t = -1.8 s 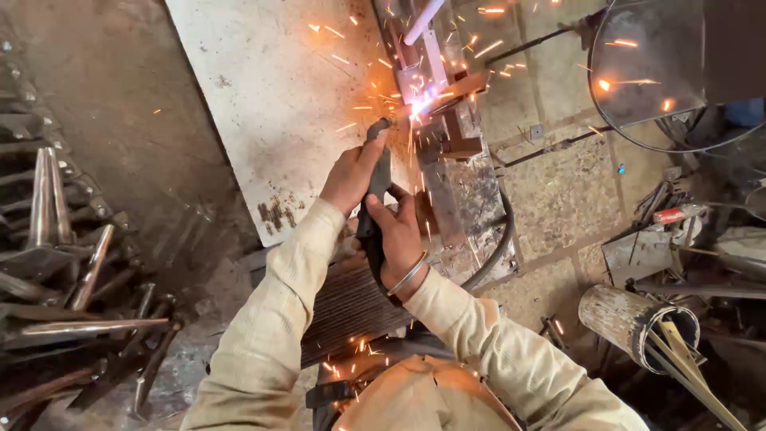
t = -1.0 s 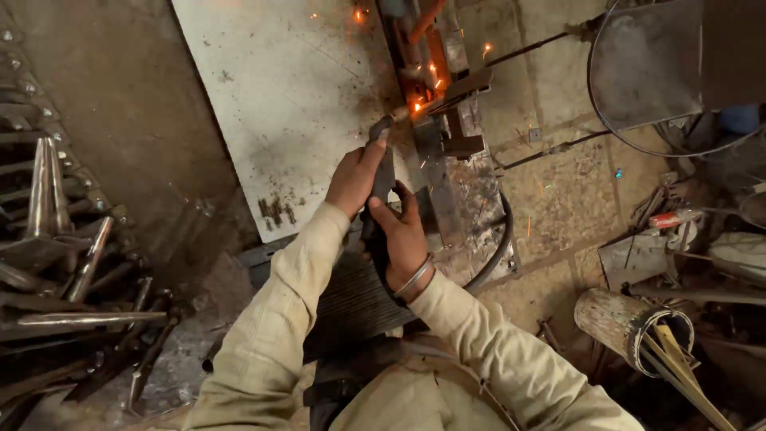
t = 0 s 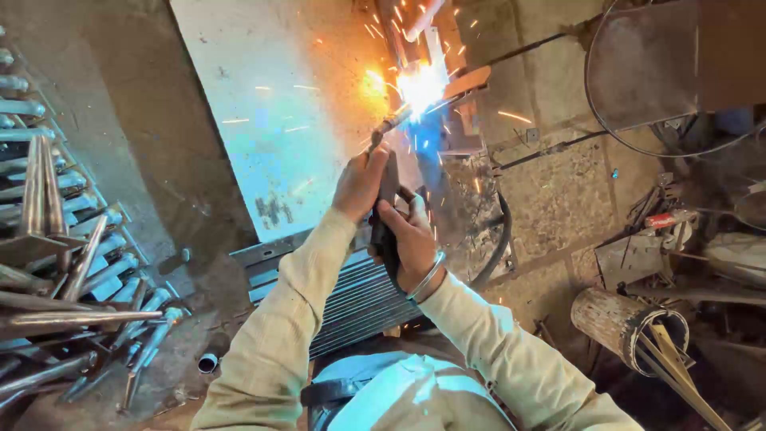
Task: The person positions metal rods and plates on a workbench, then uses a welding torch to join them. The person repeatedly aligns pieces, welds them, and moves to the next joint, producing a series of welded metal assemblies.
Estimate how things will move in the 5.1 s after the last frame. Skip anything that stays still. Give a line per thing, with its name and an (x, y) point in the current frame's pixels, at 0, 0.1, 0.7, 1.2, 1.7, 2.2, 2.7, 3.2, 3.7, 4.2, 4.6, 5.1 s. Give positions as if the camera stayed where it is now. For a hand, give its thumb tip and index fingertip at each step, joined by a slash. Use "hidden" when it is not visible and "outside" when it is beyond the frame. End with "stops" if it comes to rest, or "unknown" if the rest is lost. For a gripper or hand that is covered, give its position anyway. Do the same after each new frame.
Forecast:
black welding torch: (388, 182) (388, 182) (382, 221) (381, 277) (385, 289) (344, 288) (364, 264) (374, 272) (397, 281) (415, 304) (404, 266) (388, 211)
left hand: (384, 147)/(383, 170) (383, 146)/(384, 170) (360, 213)/(382, 203) (365, 299)/(388, 267) (370, 319)/(395, 276) (330, 291)/(352, 293) (362, 264)/(376, 268) (383, 278)/(394, 285) (415, 301)/(416, 302) (416, 333)/(425, 298) (408, 274)/(417, 274) (391, 199)/(387, 225)
right hand: (386, 203)/(396, 188) (385, 204)/(395, 189) (392, 269)/(419, 216) (392, 312)/(419, 265) (396, 327)/(424, 271) (369, 303)/(368, 264) (384, 271)/(388, 267) (395, 290)/(391, 255) (419, 311)/(417, 268) (428, 317)/(439, 285) (414, 297)/(430, 248) (383, 243)/(406, 216)

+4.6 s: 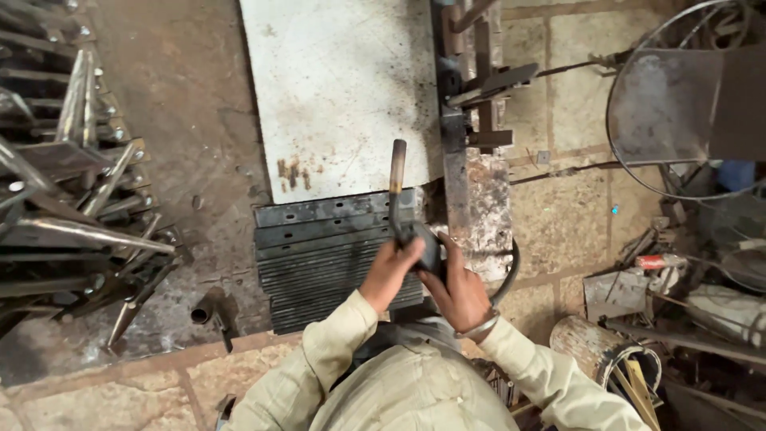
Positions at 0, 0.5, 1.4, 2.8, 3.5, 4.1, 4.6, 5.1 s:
black welding torch: (418, 242) (412, 184) (419, 167) (439, 173) (456, 179) (462, 179) stops
left hand: (424, 248)/(429, 252) (420, 171)/(409, 199) (427, 152)/(414, 179) (449, 161)/(438, 186) (467, 168)/(454, 190) (475, 169)/(462, 182) (480, 171)/(465, 195) (479, 171)/(465, 187)
right hand: (422, 274)/(446, 230) (403, 215)/(428, 194) (409, 190)/(423, 182) (441, 200)/(448, 189) (461, 206)/(466, 194) (471, 207)/(473, 198) (480, 206)/(478, 196) (481, 205)/(476, 194)

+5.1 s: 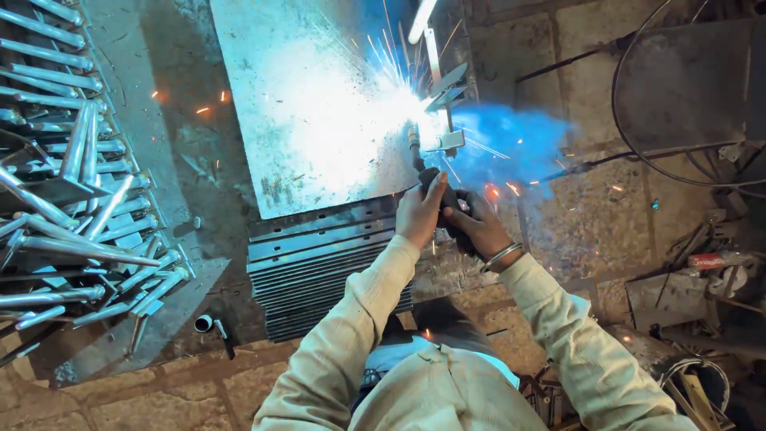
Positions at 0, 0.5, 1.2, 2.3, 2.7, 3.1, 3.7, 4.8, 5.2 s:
black welding torch: (436, 187) (439, 189) (441, 190) (443, 191) (443, 191) (447, 194) (520, 232) (503, 168) (513, 175)
left hand: (444, 177)/(439, 195) (448, 180)/(445, 199) (450, 180)/(445, 198) (452, 181)/(447, 200) (452, 183)/(443, 208) (451, 189)/(447, 205) (515, 251)/(501, 252) (529, 197)/(498, 177) (544, 208)/(514, 186)
right hand: (448, 211)/(449, 200) (452, 212)/(452, 201) (453, 213)/(456, 204) (454, 213)/(457, 203) (455, 215)/(457, 205) (458, 222)/(461, 196) (515, 256)/(516, 231) (507, 172)/(502, 178) (519, 180)/(511, 185)

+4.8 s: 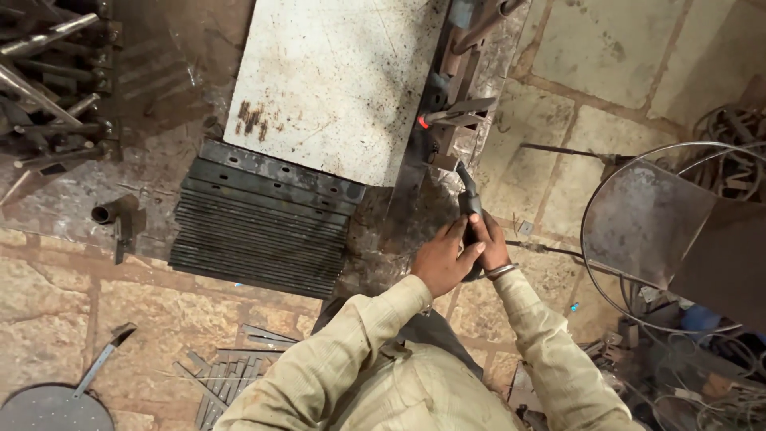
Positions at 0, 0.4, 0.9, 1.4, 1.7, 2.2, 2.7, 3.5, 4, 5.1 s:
black welding torch: (470, 210) (476, 220) (476, 214) (464, 206) (467, 204) (466, 204) (466, 208) (462, 204) (459, 208) (611, 284)
left hand: (480, 246)/(462, 215) (487, 263)/(472, 230) (485, 259)/(469, 226) (479, 246)/(459, 212) (479, 246)/(460, 212) (482, 248)/(461, 213) (479, 248)/(460, 214) (476, 247)/(457, 212) (468, 252)/(449, 217) (488, 328)/(469, 290)
right hand: (473, 215)/(465, 219) (479, 227)/(470, 228) (479, 222)/(469, 224) (465, 211)/(460, 216) (468, 211)/(458, 210) (467, 212)/(461, 214) (467, 213)/(460, 216) (464, 212)/(458, 216) (456, 213)/(453, 212) (627, 297)/(582, 284)

